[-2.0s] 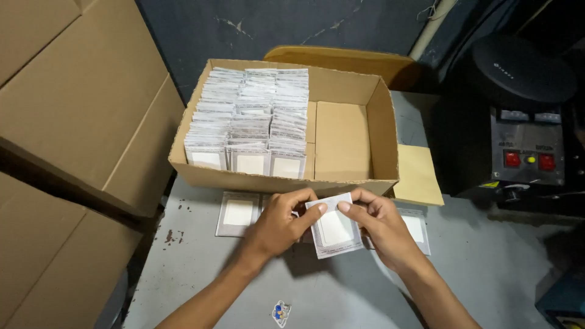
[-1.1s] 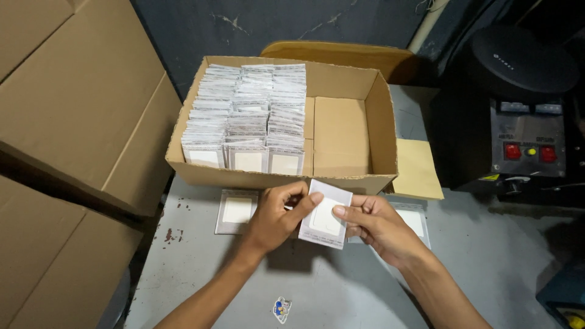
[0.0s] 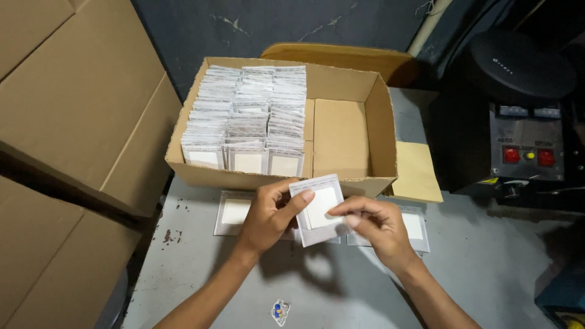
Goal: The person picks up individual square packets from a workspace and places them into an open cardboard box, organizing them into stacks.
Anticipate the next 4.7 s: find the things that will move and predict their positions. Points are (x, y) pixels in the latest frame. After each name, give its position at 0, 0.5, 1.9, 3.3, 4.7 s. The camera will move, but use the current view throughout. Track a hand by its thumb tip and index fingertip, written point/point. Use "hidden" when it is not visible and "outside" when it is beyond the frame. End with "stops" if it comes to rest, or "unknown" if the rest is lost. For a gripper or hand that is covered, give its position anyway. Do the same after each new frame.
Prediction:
small stack of white square packets: (321, 209) (327, 193) (324, 204) (326, 219) (322, 211)
left hand: (312, 189)/(305, 205) (333, 217)/(318, 225) (323, 225)/(309, 228) (320, 211)/(309, 225) (320, 218)/(312, 230)
right hand: (346, 218)/(329, 211) (336, 218)/(339, 195) (330, 223)/(335, 204) (337, 211)/(337, 221) (320, 228)/(327, 242)

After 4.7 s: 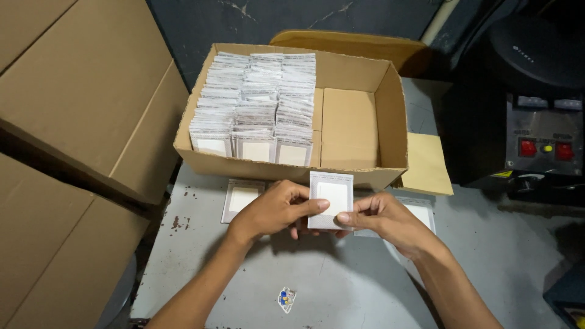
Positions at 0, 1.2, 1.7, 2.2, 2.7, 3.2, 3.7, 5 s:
small stack of white square packets: (331, 201) (332, 219) (342, 200) (324, 196) (273, 180) (187, 203) (181, 202) (181, 202)
left hand: (329, 208)/(320, 220) (322, 200)/(322, 209) (322, 200)/(319, 206) (300, 192)/(303, 194) (237, 187)/(240, 178) (151, 217)/(154, 206) (144, 215)/(148, 206) (146, 188)/(150, 179)
right hand: (329, 218)/(335, 232) (341, 195)/(340, 209) (346, 196)/(342, 188) (333, 204)/(332, 191) (282, 185)/(290, 172) (193, 208)/(204, 185) (193, 213)/(193, 200) (260, 163)/(249, 155)

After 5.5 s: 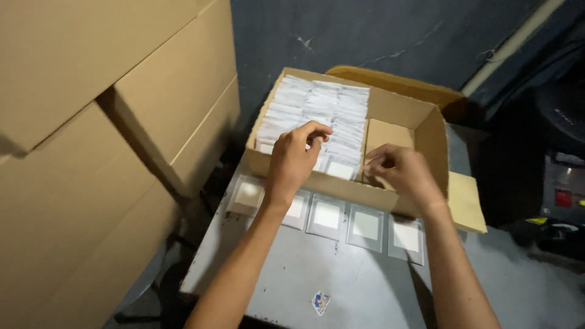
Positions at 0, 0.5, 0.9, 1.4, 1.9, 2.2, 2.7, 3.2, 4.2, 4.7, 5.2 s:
small stack of white square packets: (309, 160) (309, 160) (309, 160) (309, 160) (304, 153) (308, 149) (366, 185) (369, 207) (371, 213) stops
left hand: (318, 140)/(330, 136) (278, 117)/(288, 108) (296, 141)/(304, 135) (294, 143)/(300, 138) (288, 140)/(299, 138) (300, 120)/(300, 125) (363, 175)/(356, 170) (380, 185)/(377, 178) (372, 189)/(371, 196) (372, 188)/(371, 193) (370, 188)/(370, 191)
right hand: (373, 170)/(369, 157) (364, 184)/(365, 173) (364, 179)/(364, 168) (329, 159)/(331, 152) (313, 159)/(318, 155) (314, 153)/(314, 144) (382, 175)/(396, 156) (384, 202)/(385, 198) (403, 189)/(390, 203) (409, 192)/(399, 209) (404, 190)/(393, 197)

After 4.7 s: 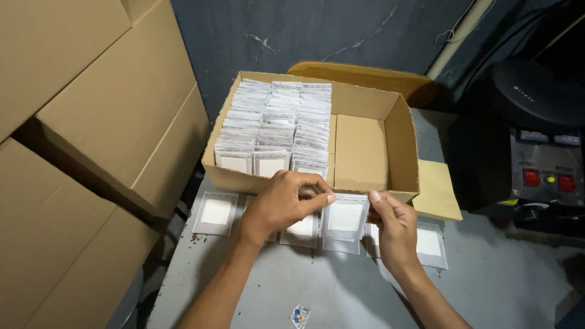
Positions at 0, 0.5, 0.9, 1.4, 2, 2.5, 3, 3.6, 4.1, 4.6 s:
small stack of white square packets: (346, 218) (344, 217) (337, 214) (333, 212) (331, 232) (329, 219) (330, 216) (327, 213) (341, 205) (349, 191)
left hand: (332, 198)/(333, 202) (329, 197)/(331, 200) (332, 190)/(331, 187) (336, 194)/(338, 189) (336, 209)/(334, 211) (337, 207)/(339, 188) (334, 211)/(335, 198) (325, 191)/(326, 191) (334, 201)/(329, 195) (335, 211)/(330, 195)
right hand: (374, 194)/(366, 213) (369, 192)/(359, 201) (354, 204)/(356, 203) (343, 209)/(345, 206) (347, 208)/(344, 206) (342, 216)/(342, 215) (343, 207)/(344, 206) (352, 201)/(347, 204) (352, 203)/(356, 205) (338, 214)/(344, 193)

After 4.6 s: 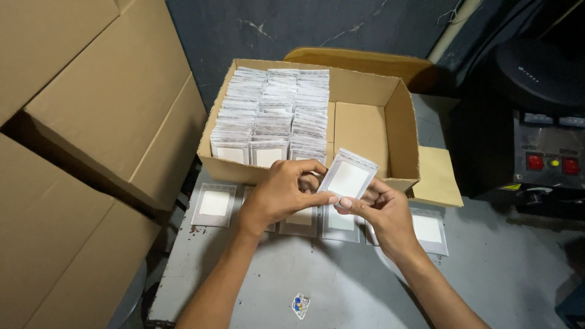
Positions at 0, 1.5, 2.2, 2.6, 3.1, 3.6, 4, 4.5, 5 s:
small stack of white square packets: (347, 179) (336, 186) (347, 207) (335, 212) (331, 207) (329, 206) (337, 201) (337, 198) (348, 210)
left hand: (333, 200)/(328, 183) (337, 189)/(327, 185) (342, 208)/(335, 202) (330, 190)/(330, 189) (320, 184)/(320, 188) (319, 182)/(322, 186) (325, 193)/(322, 196) (335, 194)/(327, 196) (333, 178)/(336, 192)
right hand: (336, 202)/(342, 181) (349, 194)/(351, 188) (347, 196)/(345, 193) (349, 187)/(342, 192) (356, 186)/(347, 193) (349, 189)/(343, 192) (355, 187)/(354, 195) (342, 198)/(345, 191) (354, 224)/(357, 208)

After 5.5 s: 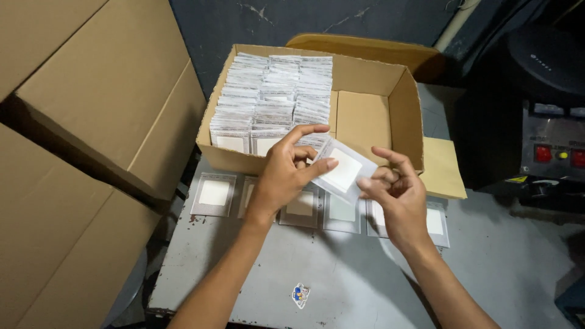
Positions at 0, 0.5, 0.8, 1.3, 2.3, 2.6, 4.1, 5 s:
small stack of white square packets: (344, 170) (347, 187) (346, 193) (327, 185) (363, 162) (363, 161) (354, 171) (365, 165)
left hand: (336, 165)/(327, 130) (339, 196)/(340, 177) (339, 191)/(338, 186) (331, 173)/(326, 171) (344, 178)/(329, 182) (345, 168)/(335, 169) (344, 168)/(332, 175) (345, 181)/(338, 179)
right hand: (361, 184)/(376, 151) (361, 181)/(377, 154) (357, 183)/(370, 153) (343, 202)/(351, 165) (357, 179)/(359, 167) (358, 179)/(359, 167) (345, 197)/(354, 165) (374, 172)/(378, 160)

